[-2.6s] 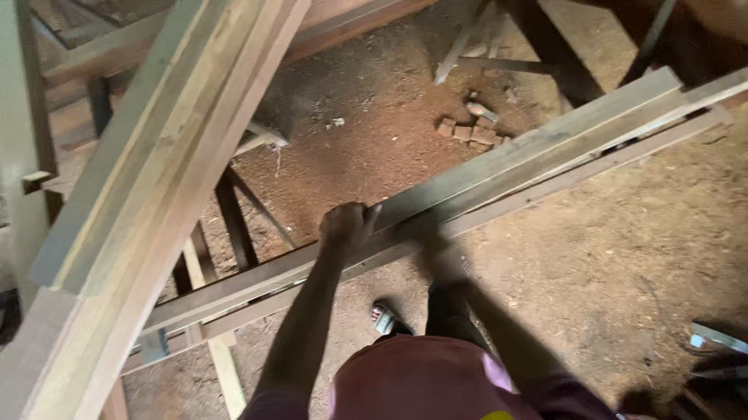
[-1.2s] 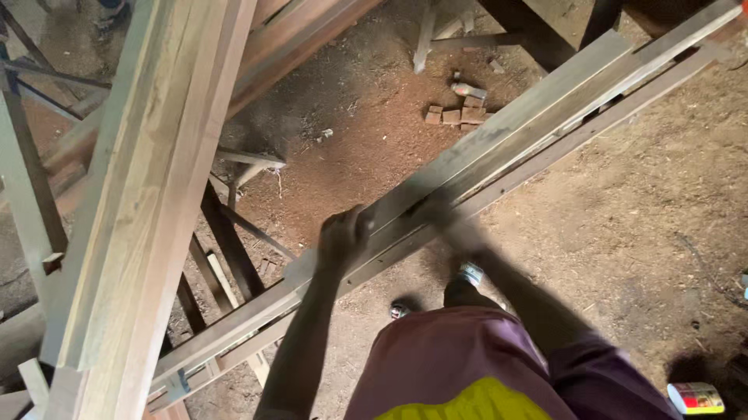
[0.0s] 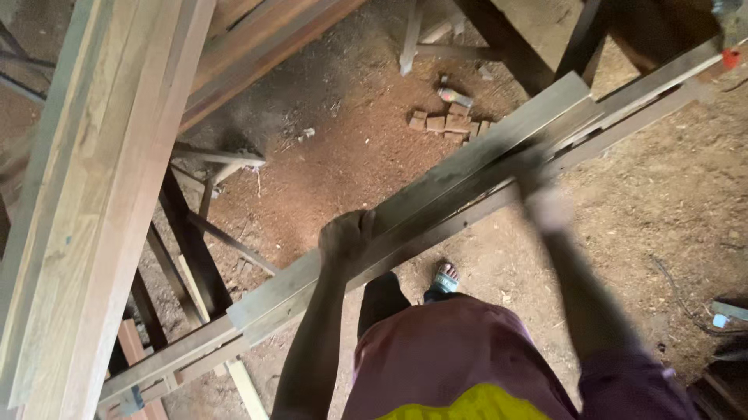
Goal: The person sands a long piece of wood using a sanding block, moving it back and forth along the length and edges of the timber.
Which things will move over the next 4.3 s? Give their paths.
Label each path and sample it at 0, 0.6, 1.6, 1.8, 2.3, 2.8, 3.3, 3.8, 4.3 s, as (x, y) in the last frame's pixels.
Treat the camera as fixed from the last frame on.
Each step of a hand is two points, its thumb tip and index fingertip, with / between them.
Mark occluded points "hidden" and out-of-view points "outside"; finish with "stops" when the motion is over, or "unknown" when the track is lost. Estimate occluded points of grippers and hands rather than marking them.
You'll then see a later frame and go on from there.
dark sanding block: (528, 159) (563, 138) (535, 151) (444, 211) (551, 143) (474, 191) (450, 201) (388, 236) (437, 205)
left hand: (370, 212)/(366, 217) (373, 215)/(366, 216) (391, 234)/(372, 198) (390, 233)/(372, 199) (391, 231)/(372, 199) (390, 236)/(372, 200) (380, 224)/(369, 199) (370, 211)/(367, 200) (372, 204)/(372, 194)
right hand: (503, 172)/(498, 156) (520, 152)/(511, 142) (492, 176)/(483, 163) (472, 201)/(460, 192) (505, 178)/(497, 163) (498, 187)/(486, 174) (462, 207)/(449, 195) (393, 244)/(379, 236) (419, 211)/(408, 200)

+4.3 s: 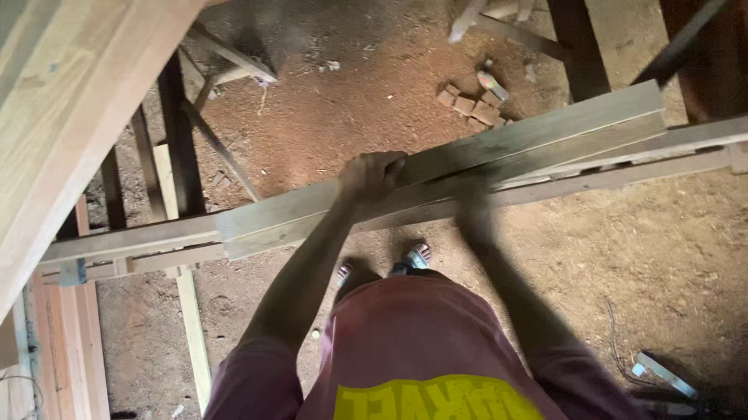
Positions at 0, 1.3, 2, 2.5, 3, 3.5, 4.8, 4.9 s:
dark sanding block: (471, 187) (380, 212) (406, 216) (402, 228) (419, 207) (413, 202) (491, 200) (496, 200)
left hand: (406, 162)/(407, 152) (344, 178)/(343, 180) (342, 182)/(341, 185) (342, 181)/(340, 182) (342, 180)/(339, 183) (343, 180)/(343, 184) (321, 198)/(322, 190) (325, 198)/(325, 189)
right hand: (450, 186)/(442, 171) (371, 207)/(369, 199) (402, 229)/(389, 211) (404, 221)/(391, 202) (416, 197)/(414, 191) (397, 210)/(399, 186) (472, 217)/(474, 195) (472, 216)/(470, 195)

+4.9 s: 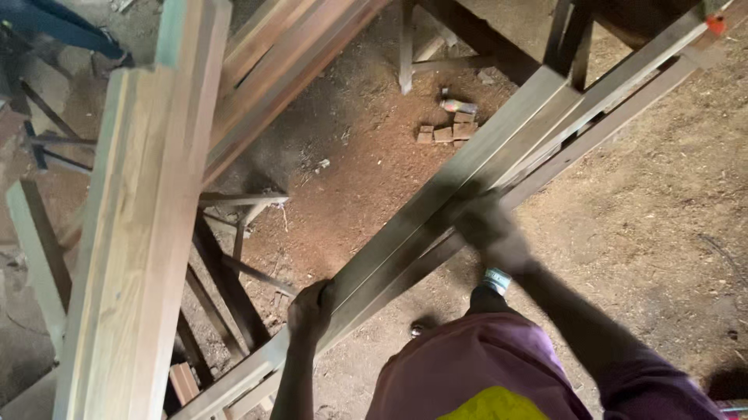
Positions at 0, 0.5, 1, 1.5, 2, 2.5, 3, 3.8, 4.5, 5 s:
long grey-brown timber piece: (427, 216) (423, 227) (419, 229) (419, 226) (418, 223) (415, 223) (416, 225) (413, 230) (416, 226) (418, 225)
dark sanding block: (470, 215) (512, 163) (519, 152) (543, 126) (534, 132) (522, 150) (490, 186) (505, 177) (563, 120) (569, 121)
left hand: (332, 284)/(331, 275) (402, 211)/(398, 213) (406, 211)/(402, 213) (427, 222)/(399, 212) (434, 232)/(398, 209) (435, 241)/(398, 209) (434, 240)/(397, 212) (428, 229)/(397, 213) (420, 226)/(396, 212) (419, 219)/(398, 207)
right hand: (458, 239)/(446, 222) (498, 188)/(488, 172) (512, 167)/(499, 157) (513, 154)/(507, 150) (519, 139)/(513, 142) (509, 161)/(501, 163) (506, 165)/(504, 170) (498, 171)/(492, 163) (543, 137)/(531, 131) (540, 153)/(530, 130)

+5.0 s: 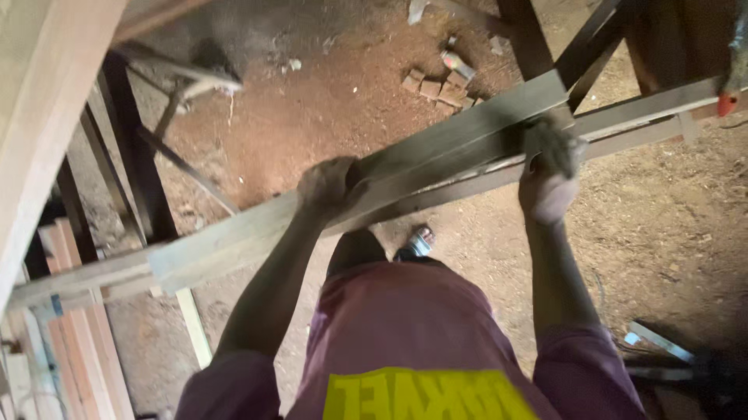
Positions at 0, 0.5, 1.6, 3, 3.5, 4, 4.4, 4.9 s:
dark sanding block: (552, 145) (488, 157) (496, 161) (357, 223) (406, 207) (429, 182) (612, 143) (488, 162)
left hand: (370, 182)/(355, 160) (340, 171)/(323, 143) (312, 175)/(303, 188) (306, 181)/(296, 194) (333, 186)/(328, 177) (412, 147)/(400, 145) (416, 148)/(405, 144) (410, 147)/(400, 143)
right hand: (511, 163)/(514, 137) (458, 169)/(455, 144) (476, 172)/(480, 144) (373, 235)/(363, 217) (413, 211)/(406, 193) (442, 195)/(434, 178) (575, 149)/(580, 130) (481, 173)/(475, 158)

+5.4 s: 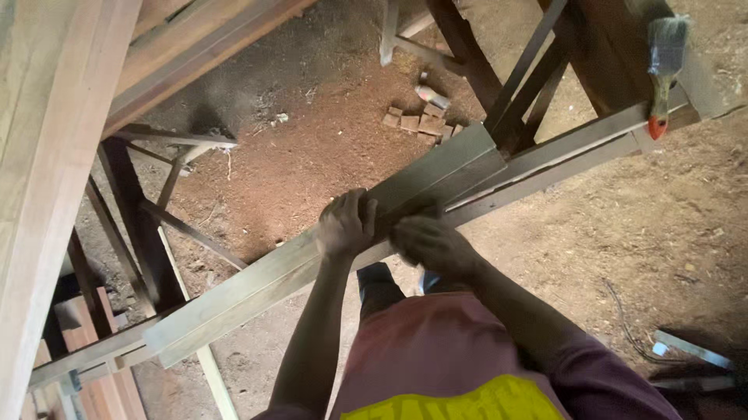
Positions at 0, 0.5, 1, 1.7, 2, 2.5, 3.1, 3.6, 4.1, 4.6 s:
long grey-brown timber piece: (332, 240) (335, 236) (333, 235) (328, 232) (327, 234) (331, 225) (310, 226) (314, 227) (327, 218) (333, 207)
dark sanding block: (413, 228) (428, 209) (498, 167) (499, 161) (370, 243) (366, 242) (396, 193) (369, 208) (380, 183) (297, 249)
left hand: (373, 198)/(364, 191) (374, 197)/(363, 189) (372, 197)/(362, 188) (365, 188)/(363, 182) (359, 189)/(360, 181) (363, 185)/(357, 177) (370, 211)/(344, 170) (390, 225)/(371, 179) (397, 215)/(403, 203) (311, 274)/(307, 240)
right hand: (429, 227)/(421, 215) (442, 215)/(435, 204) (475, 185)/(472, 173) (476, 177)/(473, 167) (379, 246)/(371, 241) (368, 243)/(362, 238) (403, 191)/(395, 184) (369, 221)/(365, 211) (372, 157)/(377, 141) (350, 171)/(351, 139)

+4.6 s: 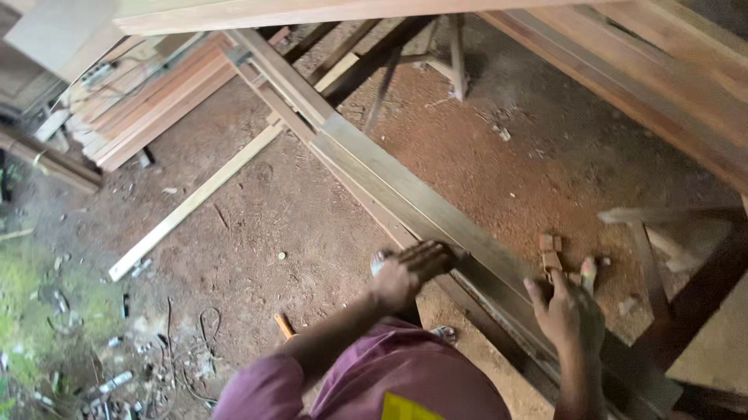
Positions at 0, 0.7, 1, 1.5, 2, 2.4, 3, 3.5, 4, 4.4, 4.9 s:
long grey-brown timber piece: (482, 266) (481, 262) (487, 265) (477, 263) (477, 263) (475, 261) (477, 262) (476, 259) (480, 262) (477, 261) (469, 254)
dark sanding block: (439, 253) (466, 280) (466, 287) (460, 281) (454, 267) (453, 261) (436, 253) (451, 248) (462, 269) (405, 226) (369, 192)
left hand: (419, 273)/(453, 262) (464, 294)/(481, 270) (461, 312)/(483, 300) (462, 324)/(471, 286) (453, 300)/(477, 280) (461, 294)/(480, 274) (442, 282)/(458, 264) (446, 284)/(465, 266) (462, 292)/(477, 283) (409, 251)/(429, 229) (383, 218)/(393, 204)
right hand: (531, 279)/(559, 267) (524, 279)/(548, 273) (525, 280)/(549, 274) (520, 282)/(545, 276) (519, 280)/(545, 270) (505, 286)/(533, 249) (504, 286)/(533, 254) (505, 287)/(536, 259) (497, 270)/(519, 251) stops

